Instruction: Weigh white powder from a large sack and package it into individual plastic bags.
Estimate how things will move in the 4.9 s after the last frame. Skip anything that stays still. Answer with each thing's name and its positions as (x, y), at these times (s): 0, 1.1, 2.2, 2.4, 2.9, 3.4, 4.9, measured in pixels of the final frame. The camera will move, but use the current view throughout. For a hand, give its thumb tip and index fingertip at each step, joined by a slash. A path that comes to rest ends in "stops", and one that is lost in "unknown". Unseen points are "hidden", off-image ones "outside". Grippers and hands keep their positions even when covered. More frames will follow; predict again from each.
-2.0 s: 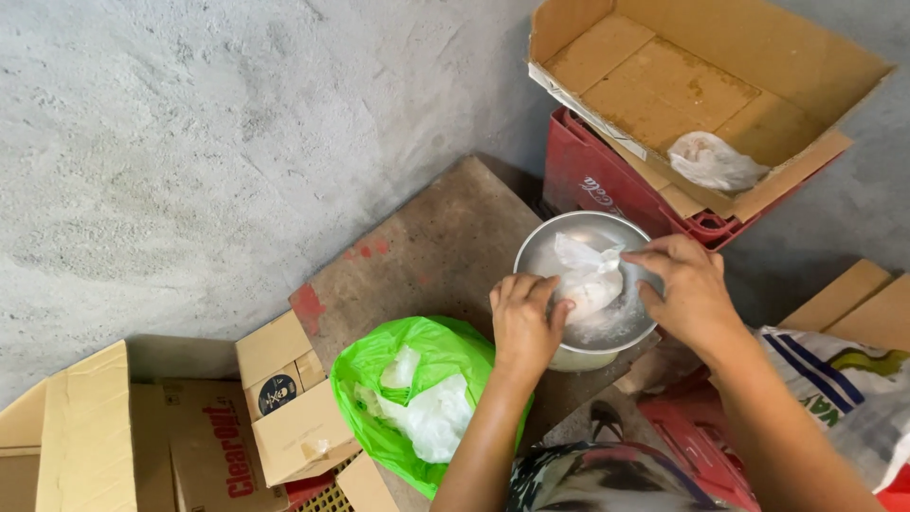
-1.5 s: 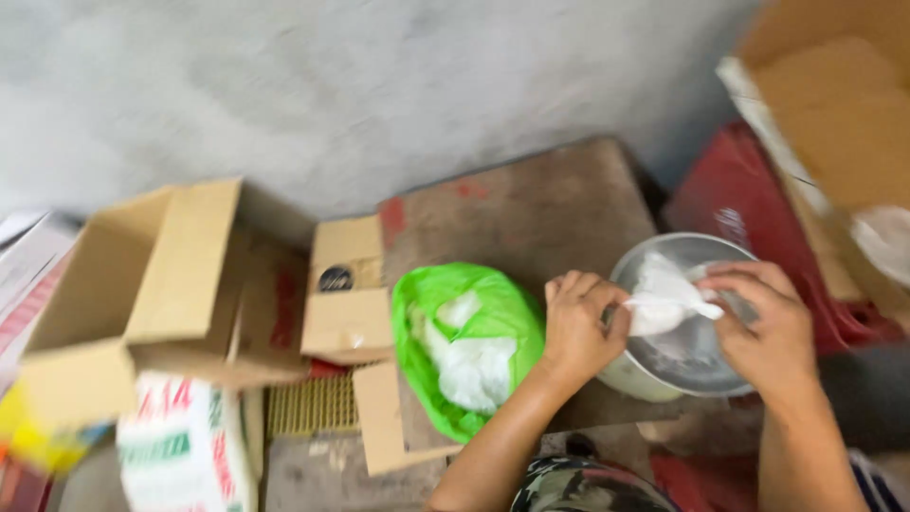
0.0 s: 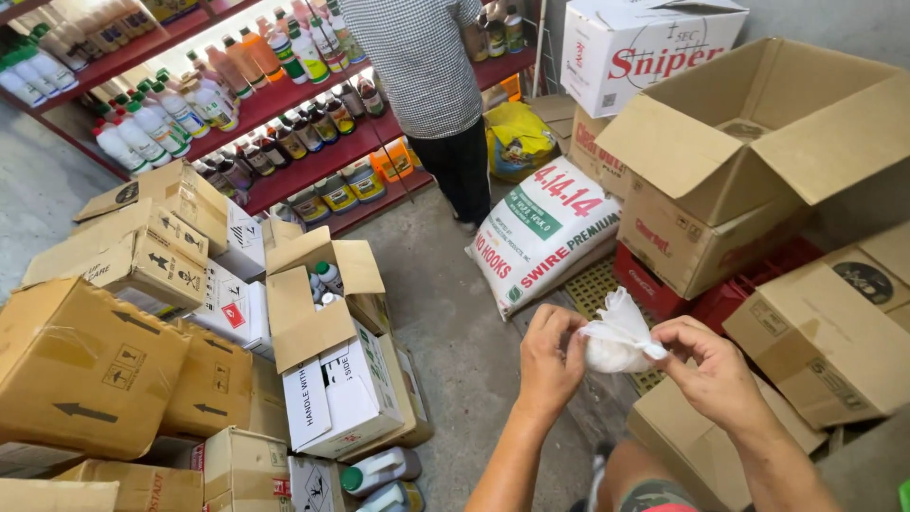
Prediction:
knotted plastic bag of white powder: (617, 338) (661, 116) (755, 82) (762, 99) (756, 97) (750, 107) (750, 107)
left hand: (582, 331)/(582, 324) (638, 77)/(642, 68) (742, 54)/(744, 52) (744, 79)/(746, 77) (751, 85)/(761, 76) (831, 54)/(859, 36) outside
right hand: (653, 353)/(649, 343) (675, 129)/(673, 127) (756, 81)/(764, 85) (761, 97)/(771, 98) (770, 95)/(771, 90) (834, 70)/(849, 67) (871, 404)/(909, 441)

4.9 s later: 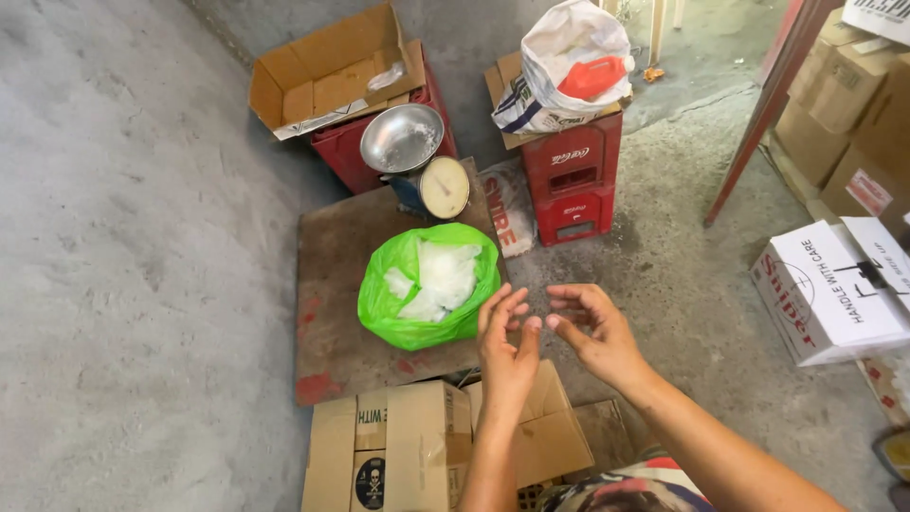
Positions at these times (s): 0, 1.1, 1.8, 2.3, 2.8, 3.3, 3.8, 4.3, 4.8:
open clear plastic bag: (445, 273) (445, 273) (445, 273) (459, 271) (440, 264) (428, 264) (429, 257) (432, 249) (422, 236)
left hand: (534, 317)/(522, 288) (501, 218)/(483, 205) (437, 220)/(419, 210) (442, 244)/(426, 250) (420, 247)/(413, 248) (426, 238)/(402, 254) (430, 291)/(434, 290) (432, 321)/(436, 318) (433, 254)/(420, 270)
right hand: (551, 320)/(551, 292) (510, 218)/(495, 206) (445, 224)/(430, 220) (446, 239)/(431, 244) (431, 226)/(418, 233) (423, 232)/(419, 242) (408, 205)/(410, 213) (401, 190)/(402, 193) (410, 186)/(403, 189)

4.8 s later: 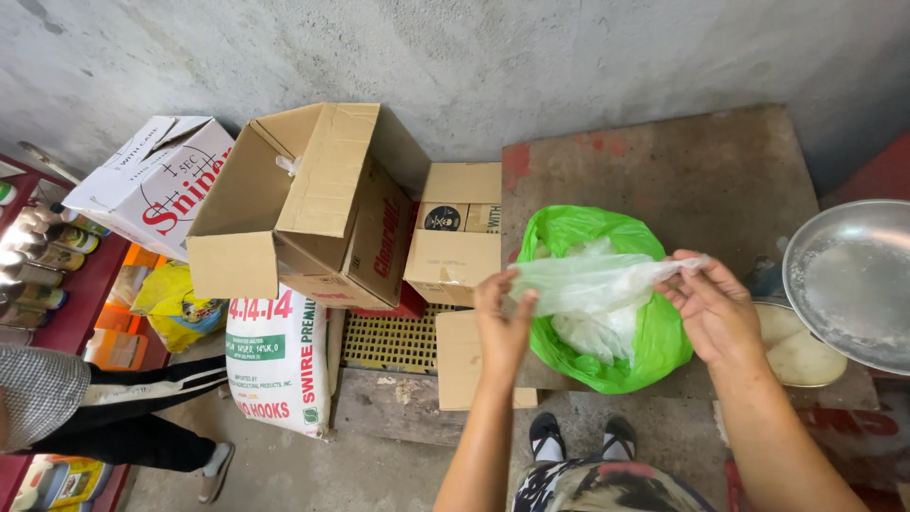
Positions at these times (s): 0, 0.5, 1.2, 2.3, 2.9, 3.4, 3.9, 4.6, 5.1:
open clear plastic bag: (597, 282) (612, 299) (615, 301) (597, 301) (621, 301) (599, 315) (622, 319) (593, 325) (577, 311)
left hand: (537, 292)/(520, 275) (568, 291)/(563, 290) (532, 311)/(522, 294) (552, 291)/(548, 293) (570, 302)/(577, 306) (551, 311)/(544, 289) (571, 335)/(586, 299) (566, 307)/(560, 297) (536, 300)/(545, 288)
right hand: (689, 272)/(683, 260) (682, 276)/(676, 268) (703, 272)/(713, 252) (639, 296)/(629, 289) (688, 286)/(682, 282) (654, 320)/(650, 308) (677, 296)/(668, 296) (623, 316)/(611, 309) (616, 318)/(606, 301)

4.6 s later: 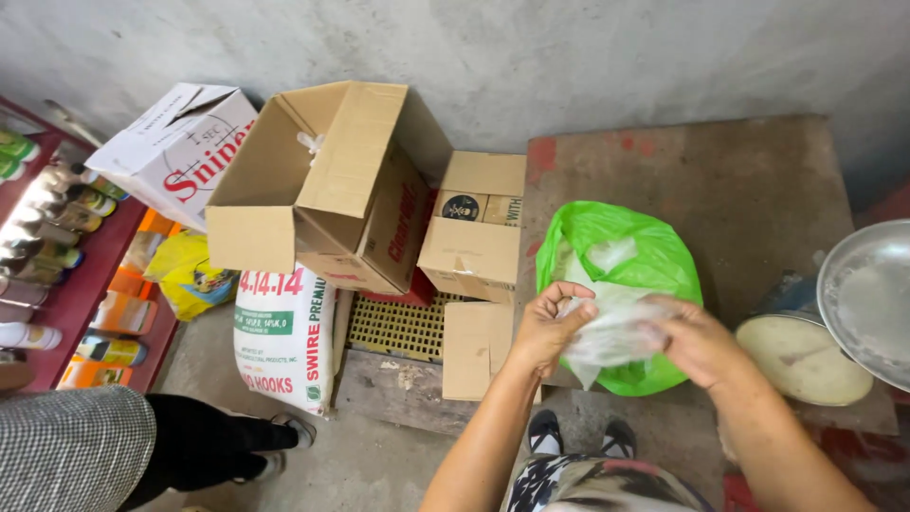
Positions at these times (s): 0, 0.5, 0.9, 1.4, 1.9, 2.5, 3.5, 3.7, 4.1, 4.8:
open clear plastic bag: (614, 327) (598, 311) (663, 310) outside outside outside outside stops
left hand: (592, 307)/(585, 296) (557, 297)/(567, 285) (615, 289)/(628, 279) (847, 281)/(883, 270) outside (896, 291)/outside (837, 252)/(839, 224) outside outside outside
right hand: (645, 321)/(633, 312) (639, 322)/(629, 303) (730, 309)/(711, 309) outside outside outside outside outside outside outside

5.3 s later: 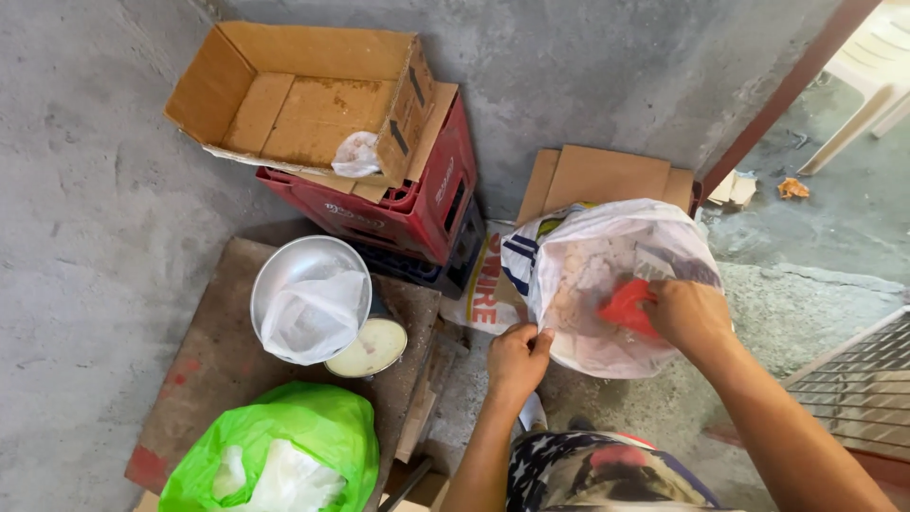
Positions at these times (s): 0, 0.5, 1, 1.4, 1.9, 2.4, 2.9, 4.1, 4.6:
red plastic scoop: (631, 307) (627, 312) (629, 320) (614, 323) (623, 310) (628, 309) (638, 288) (650, 318) (632, 306)
right hand: (639, 302)/(649, 294) (629, 306)/(643, 300) (628, 310)/(642, 310) (617, 315)/(632, 310) (626, 309)/(641, 307) (626, 305)/(638, 298) (642, 281)/(651, 275) (648, 310)/(660, 305) (626, 303)/(641, 300)

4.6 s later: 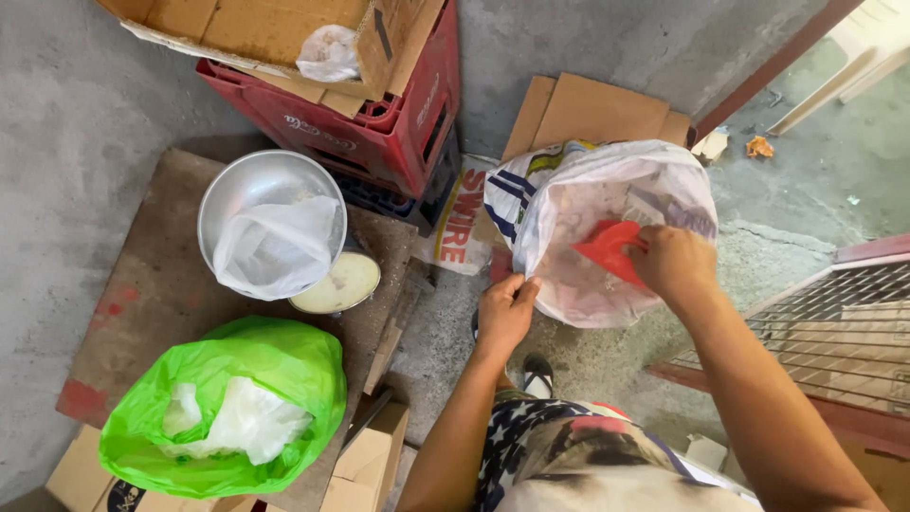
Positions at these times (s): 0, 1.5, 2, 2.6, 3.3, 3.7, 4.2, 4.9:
red plastic scoop: (616, 250) (657, 298) (552, 333) (277, 299) (248, 275) (418, 283) (707, 295) (607, 266)
left hand: (538, 279)/(526, 296) (521, 302)/(507, 317) (302, 362)/(297, 357) (200, 308)/(186, 280) (204, 321)/(189, 289) (225, 348)/(192, 325) (544, 344)/(533, 320) (548, 303)/(530, 313)
right hand: (623, 247)/(637, 245) (684, 313)/(699, 294) (594, 334)/(594, 309) (293, 306)/(307, 280) (276, 292)/(290, 278) (457, 296)/(472, 274) (750, 310)/(738, 308) (619, 260)/(631, 252)

